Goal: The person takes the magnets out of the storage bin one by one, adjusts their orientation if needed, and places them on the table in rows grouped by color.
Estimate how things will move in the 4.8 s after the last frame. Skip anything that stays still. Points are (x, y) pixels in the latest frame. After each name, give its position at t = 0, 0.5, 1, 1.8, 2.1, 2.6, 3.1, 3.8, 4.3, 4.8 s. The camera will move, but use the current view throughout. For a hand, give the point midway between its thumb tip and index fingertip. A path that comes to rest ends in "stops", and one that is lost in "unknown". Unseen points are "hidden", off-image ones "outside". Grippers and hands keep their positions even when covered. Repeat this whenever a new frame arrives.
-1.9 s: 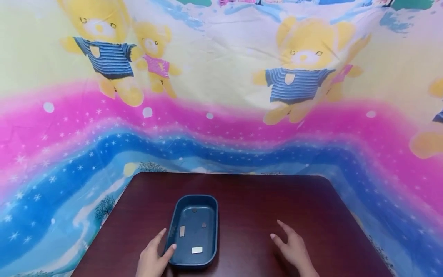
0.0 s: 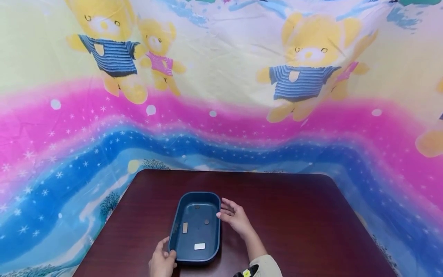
right hand: (223, 207) (201, 209) (191, 222) (186, 232) (187, 232) (189, 230) (189, 233) (189, 232) (188, 227) (186, 223)

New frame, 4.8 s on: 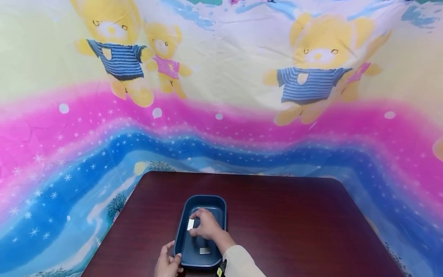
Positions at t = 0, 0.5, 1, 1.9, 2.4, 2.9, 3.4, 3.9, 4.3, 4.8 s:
rectangular silver magnet: (190, 224) (191, 226) (203, 225) (232, 221) (241, 222) (245, 221) stops
right hand: (192, 227) (191, 229) (203, 228) (233, 223) (243, 225) (247, 223) (246, 223) (245, 221) (247, 221) (253, 217)

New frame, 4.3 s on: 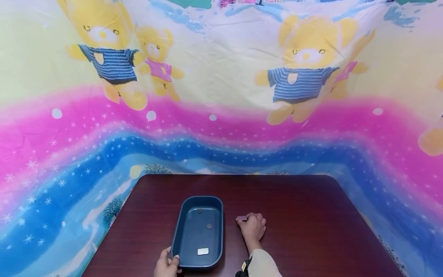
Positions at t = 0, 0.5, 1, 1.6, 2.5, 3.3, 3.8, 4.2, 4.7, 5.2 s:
rectangular silver magnet: (203, 251) (203, 251) (203, 251) (203, 251) (203, 251) (203, 251) (200, 251) (200, 250) (194, 243) (194, 241)
right hand: (244, 220) (249, 216) (246, 216) (236, 216) (208, 225) (201, 248) (204, 254) (205, 249) (195, 244) (198, 245)

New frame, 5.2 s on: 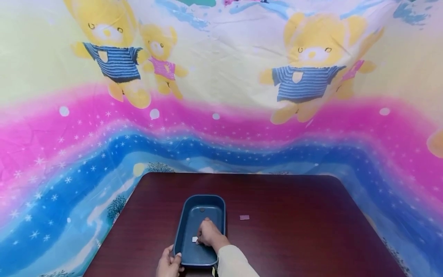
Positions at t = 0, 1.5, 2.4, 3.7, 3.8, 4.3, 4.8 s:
rectangular silver magnet: (196, 239) (191, 239) (190, 235) (215, 227) (219, 226) (241, 222) (261, 222)
right hand: (200, 244) (196, 242) (194, 239) (218, 230) (223, 230) (245, 225) (265, 224)

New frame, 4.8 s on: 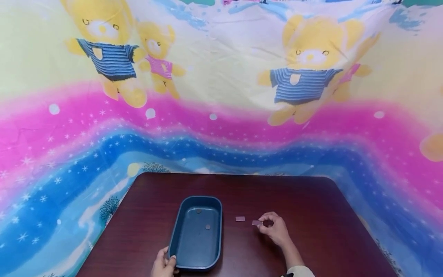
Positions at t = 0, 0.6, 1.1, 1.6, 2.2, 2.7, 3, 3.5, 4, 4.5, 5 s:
rectangular silver magnet: (258, 223) (265, 225) (265, 222) (264, 220) stops
right hand: (262, 226) (269, 226) (270, 226) (268, 222) (271, 221) (272, 217) (272, 216) (258, 217) (248, 216) (236, 215) (221, 214)

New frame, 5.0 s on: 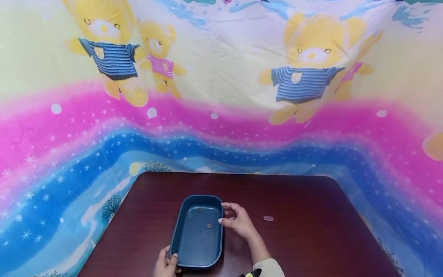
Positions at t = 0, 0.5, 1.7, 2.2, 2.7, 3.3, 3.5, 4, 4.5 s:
small round silver magnet: (209, 225) hidden hidden hidden hidden hidden (197, 230) (191, 228) (192, 229)
right hand: (222, 213) (209, 216) (204, 225) (201, 226) (201, 231) (200, 235) (200, 234) (193, 231) (194, 231)

